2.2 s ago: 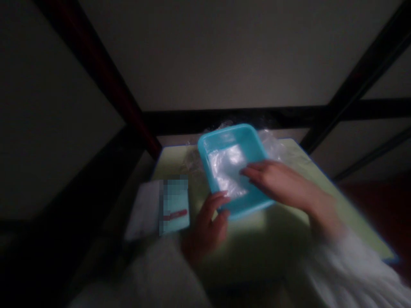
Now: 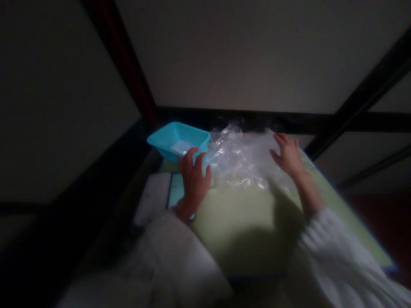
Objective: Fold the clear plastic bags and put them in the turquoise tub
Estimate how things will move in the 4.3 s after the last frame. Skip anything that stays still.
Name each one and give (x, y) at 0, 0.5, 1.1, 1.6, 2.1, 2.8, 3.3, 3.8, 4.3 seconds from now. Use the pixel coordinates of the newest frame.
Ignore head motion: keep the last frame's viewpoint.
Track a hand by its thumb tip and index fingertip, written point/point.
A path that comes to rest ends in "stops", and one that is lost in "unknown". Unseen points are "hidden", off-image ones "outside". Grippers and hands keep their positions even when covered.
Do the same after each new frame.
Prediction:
large clear plastic bag: (263, 156) (284, 148) (292, 175) (252, 209) (250, 219) (250, 220) (252, 222) (251, 222) (250, 225)
left hand: (207, 167)/(207, 157) (227, 185)/(231, 175) (232, 179)/(239, 186) (228, 185)/(228, 179) (236, 214)/(239, 194) (222, 184)/(230, 174) (241, 215)/(244, 205) (237, 203)/(238, 211) (244, 221)/(247, 210)
right hand: (272, 150)/(271, 135) (287, 148)/(313, 115) (303, 164)/(295, 140) (257, 189)/(250, 181) (255, 172)/(253, 165) (256, 185)/(250, 185) (256, 187)/(253, 187) (254, 194)/(254, 196) (254, 209)/(256, 211)

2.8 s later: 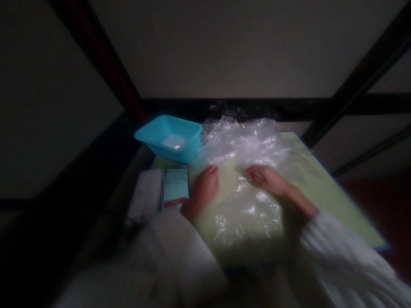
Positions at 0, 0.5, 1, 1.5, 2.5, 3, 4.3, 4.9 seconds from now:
large clear plastic bag: (245, 211) (247, 213) (247, 213) (246, 216) (241, 211) (239, 217) (251, 206) (249, 209)
left hand: (216, 177)/(225, 167) (237, 206)/(240, 197) (232, 196)/(234, 203) (240, 212)/(243, 202) (221, 178)/(219, 181) unknown
right hand: (251, 177)/(245, 177) (251, 178)/(249, 179) (249, 185)/(249, 188) (250, 200)/(252, 202) (257, 197)/(263, 198) (250, 188)/(239, 185) (261, 185)/(252, 171) (266, 183)/(266, 182)

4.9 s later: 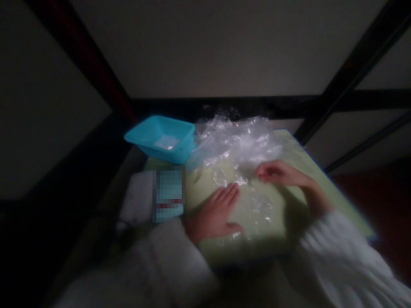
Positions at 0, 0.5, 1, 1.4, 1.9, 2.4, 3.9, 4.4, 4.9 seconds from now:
large clear plastic bag: (244, 207) (244, 209) (244, 209) (243, 208) (242, 206) (248, 205) (253, 216) (251, 211) (251, 217)
right hand: (260, 180)/(260, 179) (262, 182)/(262, 182) (260, 197)/(262, 196) (262, 199)/(263, 195) (264, 203)/(261, 194) (272, 183)/(273, 180) (252, 191)/(248, 185) (258, 171)/(254, 167) (233, 203)/(221, 188)

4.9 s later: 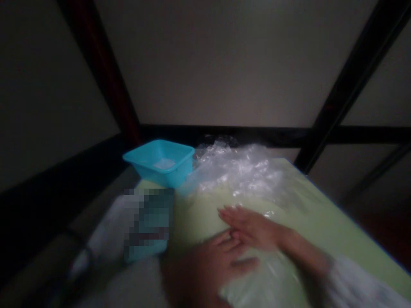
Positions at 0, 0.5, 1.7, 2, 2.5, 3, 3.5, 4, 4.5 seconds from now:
large clear plastic bag: (256, 261) (257, 265) (252, 267) (251, 268) (251, 273) (251, 276) (250, 276) (253, 268) (254, 270)
left hand: outside/(264, 265) outside/(252, 246) (212, 230)/(216, 227) (209, 232)/(217, 229) (220, 228)/(219, 239) (226, 234)/(228, 236) (218, 231)/(217, 236) (208, 227)/(211, 229) (204, 230)/(206, 234)
right hand: (232, 239)/(218, 219) (238, 229)/(228, 206) (244, 206)/(245, 195) (246, 220)/(241, 200) (251, 223)/(250, 226) (241, 226)/(242, 226) (246, 227)/(251, 230) (253, 202)/(257, 206) (261, 220)/(263, 221)

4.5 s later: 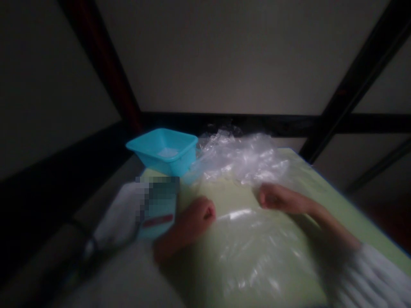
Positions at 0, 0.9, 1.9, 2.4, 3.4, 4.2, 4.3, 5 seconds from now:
large clear plastic bag: (257, 252) (240, 222) (240, 220) (240, 218) (241, 217) (241, 218) (242, 218) (245, 248)
left hand: (208, 216)/(210, 219) (221, 213)/(228, 214) (244, 257)/(255, 253) (256, 292)/(268, 248) (255, 303)/(273, 262) (244, 274)/(249, 242) (246, 279)/(251, 246) outside
right hand: (264, 207)/(266, 208) (258, 219)/(251, 219) (256, 218)/(249, 218) (254, 216)/(245, 213) (251, 205)/(252, 203) (258, 189)/(257, 194) (258, 190)/(256, 195) (249, 221)/(238, 218)

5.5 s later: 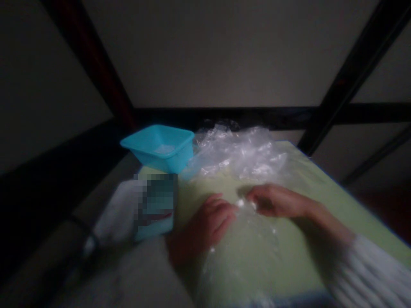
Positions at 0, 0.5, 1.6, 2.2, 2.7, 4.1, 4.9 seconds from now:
large clear plastic bag: (241, 252) (241, 247) (245, 235) (250, 247) (252, 245) (252, 249) (250, 245)
left hand: (231, 217)/(238, 216) (235, 231)/(246, 229) (257, 299)/(274, 278) (233, 224)/(235, 196) (230, 227)/(225, 197) (253, 274)/(253, 216) outside/(293, 290)
right hand: (260, 211)/(250, 209) (249, 189)/(244, 180) (247, 195)/(237, 184) (247, 192)/(238, 183) (237, 216)/(230, 190) (244, 206)/(229, 189) unknown

